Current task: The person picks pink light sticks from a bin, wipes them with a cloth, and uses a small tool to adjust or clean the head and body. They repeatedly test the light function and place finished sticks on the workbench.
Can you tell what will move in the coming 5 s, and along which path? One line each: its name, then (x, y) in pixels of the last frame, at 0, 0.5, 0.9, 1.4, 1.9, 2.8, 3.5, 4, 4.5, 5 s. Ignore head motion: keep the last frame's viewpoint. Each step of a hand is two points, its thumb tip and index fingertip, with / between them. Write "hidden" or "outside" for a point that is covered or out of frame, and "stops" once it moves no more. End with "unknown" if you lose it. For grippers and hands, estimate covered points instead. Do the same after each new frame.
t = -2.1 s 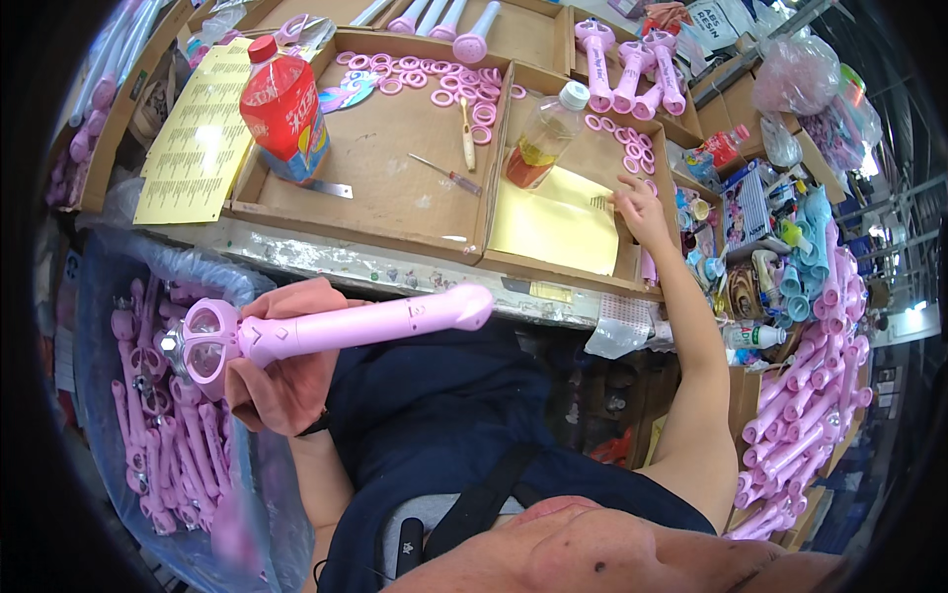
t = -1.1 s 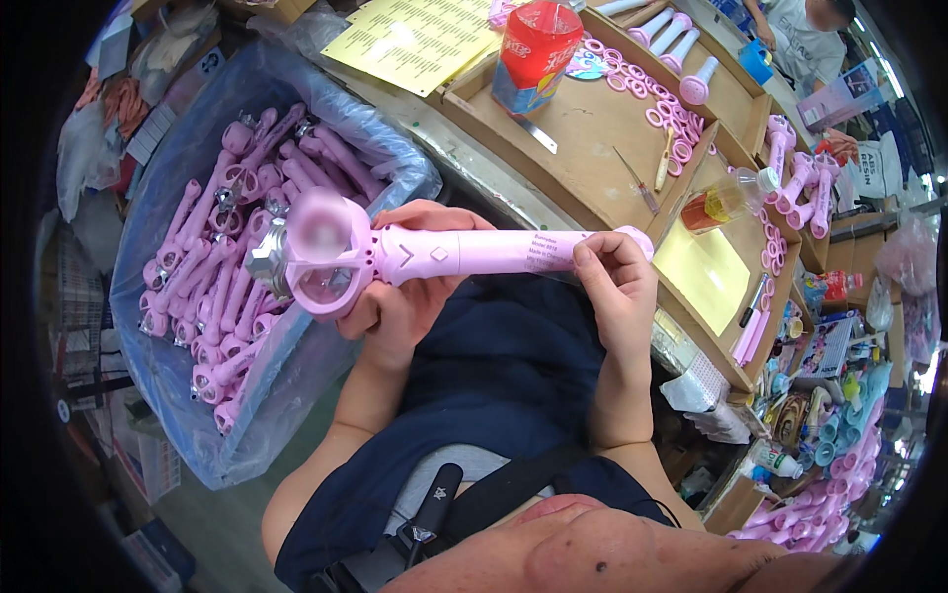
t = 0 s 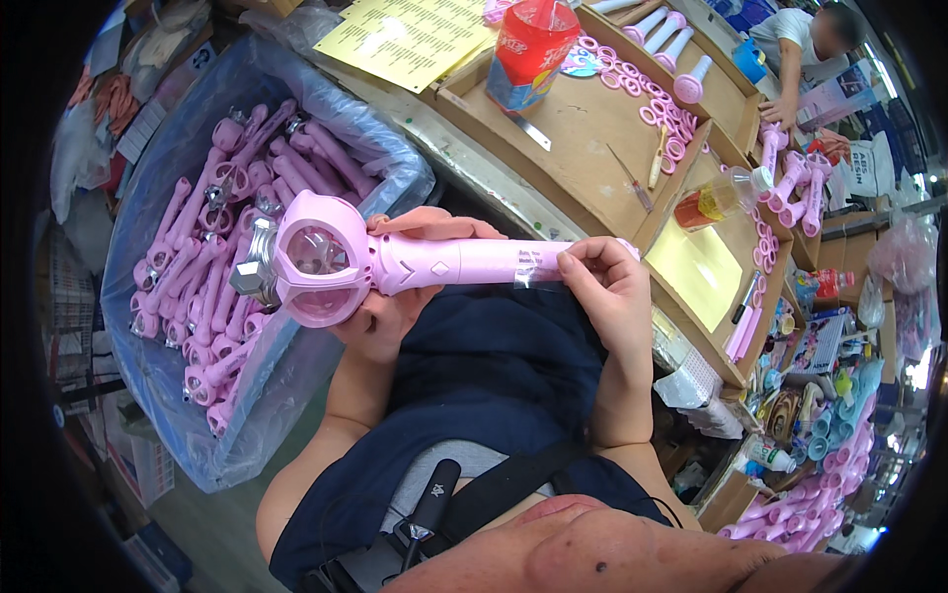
pink light stick with silver crown: (430, 262) (433, 256) (445, 258) (831, 178) (770, 149) hidden (765, 138) stops
pink light stick with silver crown: hidden hidden hidden hidden hidden (270, 344) (282, 205) (357, 267) (397, 208) (395, 195)
salmon wiping cloth: (397, 299) (406, 287) (416, 294) (434, 226) (226, 284) (170, 339) (165, 364) (322, 257) (437, 282) (426, 265)
left hand: (366, 291)/(386, 224) (417, 306)/(438, 222) (393, 282)/(428, 212) (379, 192)/(423, 159) (225, 256)/(232, 248) (167, 305)/(173, 319) (157, 318)/(151, 308) (366, 210)/(337, 197) (447, 244)/(441, 230) (458, 248)/(447, 236)
right hand: (561, 259)/(564, 256) (528, 274)/(541, 254) (514, 299)/(533, 252) (792, 219)/(776, 220) (758, 153)/(755, 159) (269, 354)/(266, 340) (350, 258)/(356, 240) (453, 357)/(434, 320) (467, 335)/(480, 296) (458, 338)/(476, 301)

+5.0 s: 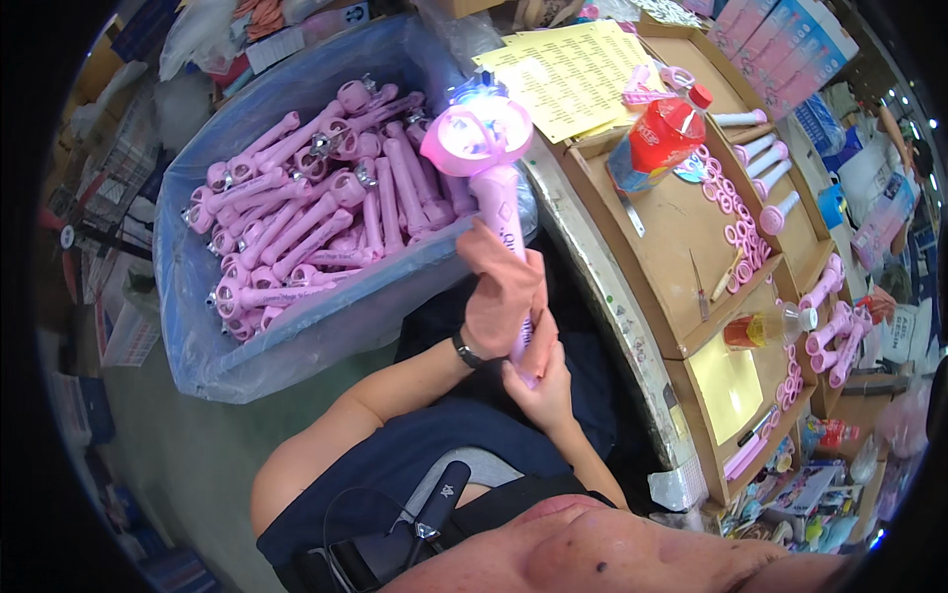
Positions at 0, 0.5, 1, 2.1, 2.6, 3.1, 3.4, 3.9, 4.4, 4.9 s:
pink light stick with silver crown: (502, 222) (601, 263) (633, 290) (655, 286) (649, 293) (639, 302) (634, 298) (620, 298) (635, 310) (637, 297)
salmon wiping cloth: (507, 294) (531, 329) (545, 341) (522, 372) (517, 371) (514, 379) (522, 361) (524, 346) (547, 365) (545, 352)
left hand: (540, 290)/(535, 277) (553, 378)/(556, 325) (563, 364)/(588, 328) (559, 366)/(553, 332) (564, 373)/(563, 354) (553, 354)/(555, 359) (564, 345)/(571, 385) (574, 337)/(585, 359) (572, 347)/(580, 359) (598, 364)/(568, 383)
right hand: (503, 368)/(530, 343) (648, 211)/(655, 197) (688, 238)/(682, 226) (728, 273)/(678, 235) (715, 263)/(676, 240) (711, 271)/(662, 231) (711, 261)/(662, 235) (676, 258)/(639, 242) (665, 344)/(665, 341) (726, 273)/(732, 267)

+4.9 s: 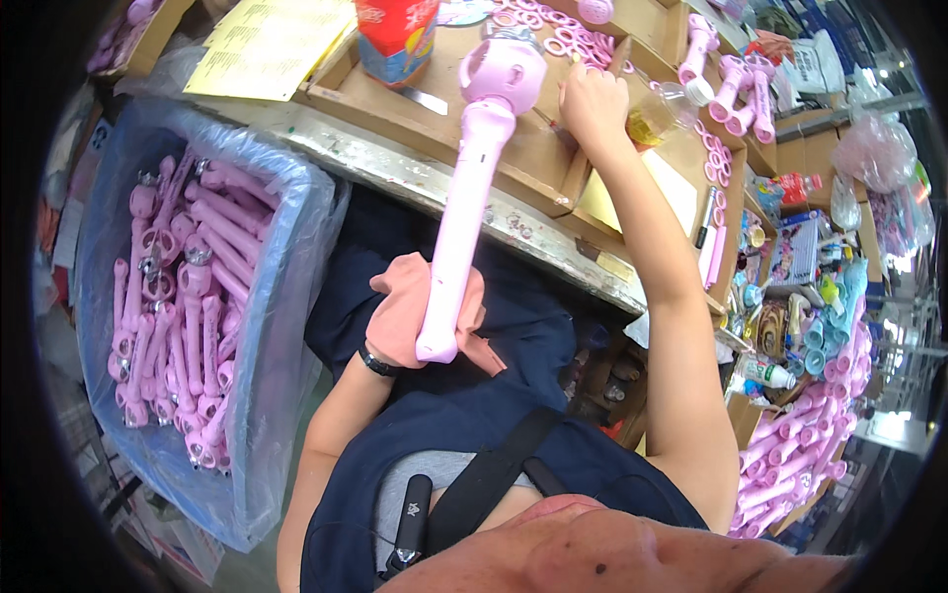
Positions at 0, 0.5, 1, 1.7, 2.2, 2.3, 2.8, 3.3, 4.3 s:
salmon wiping cloth: (415, 311) (395, 296) (393, 294) (395, 293) (397, 293) (396, 294) (403, 295) (403, 290) (397, 289)
yellowish toothbrush: (572, 71) (628, 64) (464, 245) (469, 227) (462, 269) (480, 195) (481, 215) (458, 274) (460, 213)
left hand: (472, 288)/(465, 317) (380, 276)/(463, 304) (447, 276)/(456, 317) (442, 280)/(462, 316) (453, 306)/(455, 324) (457, 305)/(459, 322) (474, 317)/(452, 316) (480, 316)/(460, 321) (459, 295)/(459, 320)
right hand: (574, 87)/(578, 78) (618, 94)/(607, 83) (499, 257)/(500, 240) (503, 250)/(512, 239) (504, 250)/(508, 244) (509, 227)/(516, 221) (510, 235)/(515, 228) (496, 254)/(504, 244) (506, 212)/(488, 215)

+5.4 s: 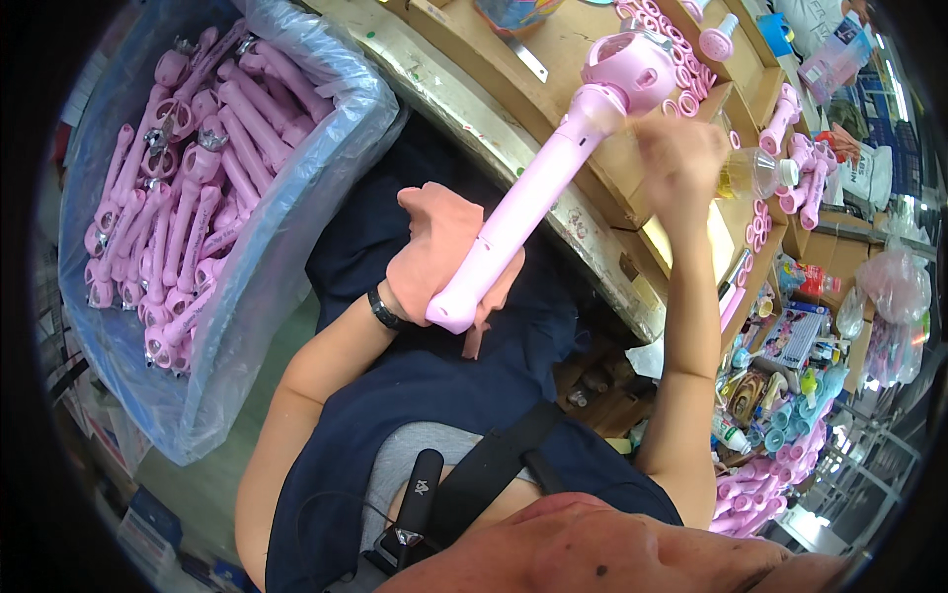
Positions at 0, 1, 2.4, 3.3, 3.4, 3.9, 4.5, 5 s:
pink light stick with silver crown: (548, 175) (536, 166) (460, 234) (457, 268) (462, 277) (451, 264) (460, 258) (457, 234)
salmon wiping cloth: (438, 248) (430, 252) (331, 178) (337, 195) (348, 208) (324, 201) (341, 194) (340, 202)
yellowish toothbrush: (628, 125) (651, 118) stops
left hand: (501, 288)/(486, 295) (491, 231)/(486, 242) (438, 152)/(397, 126) (376, 122)/(451, 124) (369, 121)/(470, 141) (372, 146)/(407, 125) (385, 217)/(402, 123) (401, 162)/(373, 116)
right hand: (646, 144)/(639, 133) (529, 187)/(523, 162) (446, 252)/(478, 227) (446, 308)/(432, 269) (455, 317)/(428, 288) (443, 274)/(441, 261) (497, 222)/(457, 294) (486, 291)/(478, 292)

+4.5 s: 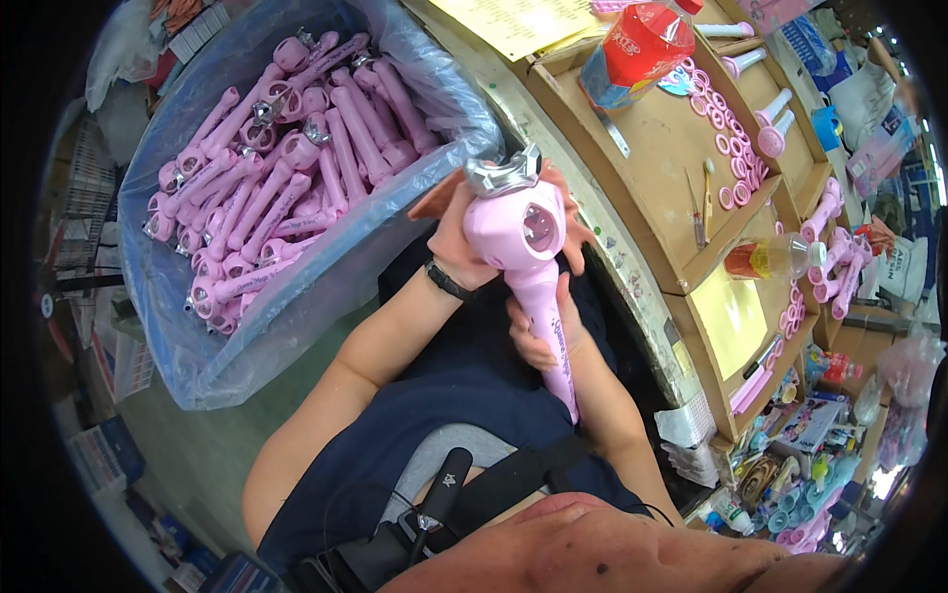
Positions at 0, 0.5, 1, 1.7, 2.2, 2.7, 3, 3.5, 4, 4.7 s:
pink light stick with silver crown: (536, 289) (533, 272) (537, 270) (537, 278) (537, 278) (527, 245) (492, 222) (551, 302) (566, 300) (575, 300)
salmon wiping cloth: (456, 208) (442, 219) (456, 218) (458, 215) (464, 213) (485, 211) (486, 156) (558, 257) (574, 254) (581, 253)
small metal scraper blade: (672, 329) (672, 329) (672, 329) (672, 329) (672, 329) (672, 329) (672, 329) (657, 341) (703, 284) (706, 255)
left hand: (491, 235)/(516, 166) (503, 199)/(485, 155) (498, 236)/(508, 212) (494, 188)/(488, 177) (499, 225)/(519, 203) (435, 132)/(498, 110) (546, 159)/(557, 144) (580, 263)/(603, 237) (596, 246)/(630, 236) (606, 247)/(635, 253)
right hand: (569, 270)/(522, 324) (545, 329)/(536, 331) (537, 338)/(546, 343) (539, 347)/(543, 352) (534, 350)/(545, 353) (528, 325)/(527, 310) (673, 335)/(679, 332) (645, 362)/(659, 352) (687, 303)/(704, 294) (691, 276)/(707, 266)

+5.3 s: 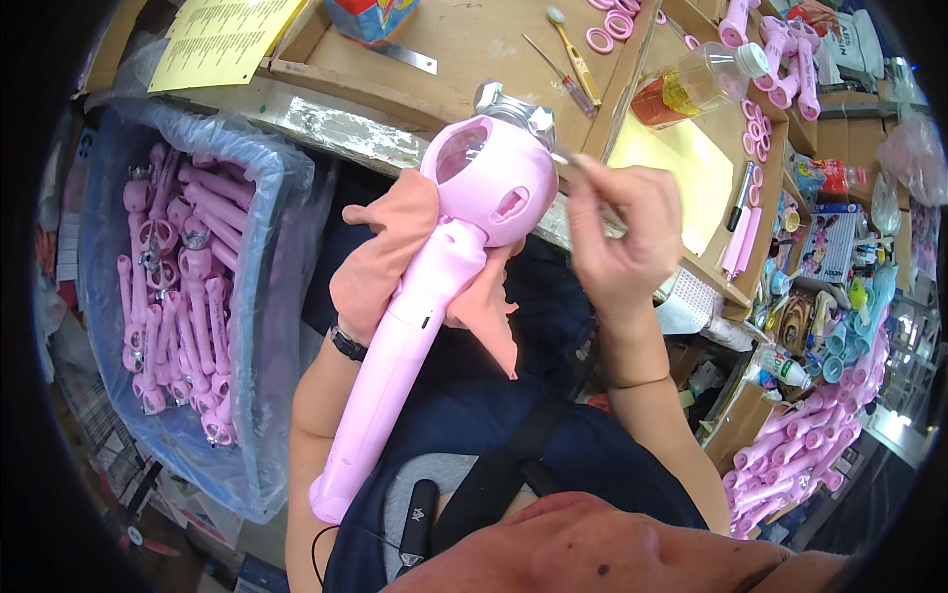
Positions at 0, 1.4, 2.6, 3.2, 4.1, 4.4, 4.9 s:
pink light stick with silver crown: (418, 311) (400, 300) (430, 300) (419, 300) (422, 300) (424, 299) (434, 303)
small metal scraper blade: (560, 154) (536, 188) stops
left hand: (416, 230)/(475, 209) (412, 226)/(406, 199) (404, 211)/(484, 192) (430, 210)/(473, 177) (447, 218)/(479, 183) (435, 212)/(483, 188) (428, 230)/(497, 217)
right hand: (570, 184)/(583, 168) (548, 234)/(562, 197) (551, 236)/(562, 202) (555, 230)/(564, 200) (555, 230)/(562, 199) (550, 234)/(565, 197) (549, 234)/(555, 201)

